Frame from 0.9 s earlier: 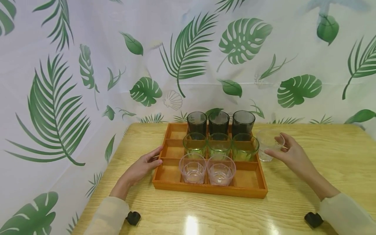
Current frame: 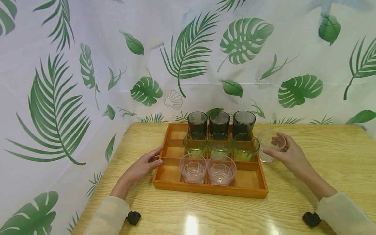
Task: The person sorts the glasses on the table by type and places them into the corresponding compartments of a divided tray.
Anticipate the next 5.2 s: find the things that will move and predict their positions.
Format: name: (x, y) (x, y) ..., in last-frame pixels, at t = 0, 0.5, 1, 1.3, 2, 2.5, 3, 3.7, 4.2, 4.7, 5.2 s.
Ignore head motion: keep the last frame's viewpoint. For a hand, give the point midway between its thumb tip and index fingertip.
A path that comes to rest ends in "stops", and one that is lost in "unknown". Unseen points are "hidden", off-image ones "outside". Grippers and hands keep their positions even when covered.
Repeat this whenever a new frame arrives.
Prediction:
clear pale pink glass: (270, 146) (275, 148) (283, 156) (288, 159) (291, 165) (279, 164) (259, 165) (253, 167) (253, 170) (251, 172) (251, 173)
right hand: (270, 138) (276, 140) (283, 145) (288, 148) (291, 154) (278, 155) (260, 156) (254, 158) (253, 160) (252, 167) (255, 163)

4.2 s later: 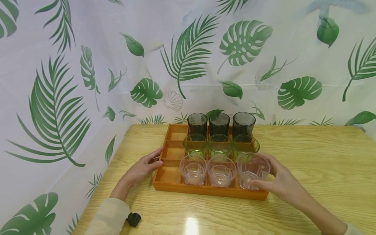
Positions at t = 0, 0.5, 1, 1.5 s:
right hand: (253, 161) (252, 168) (255, 164) (273, 150)

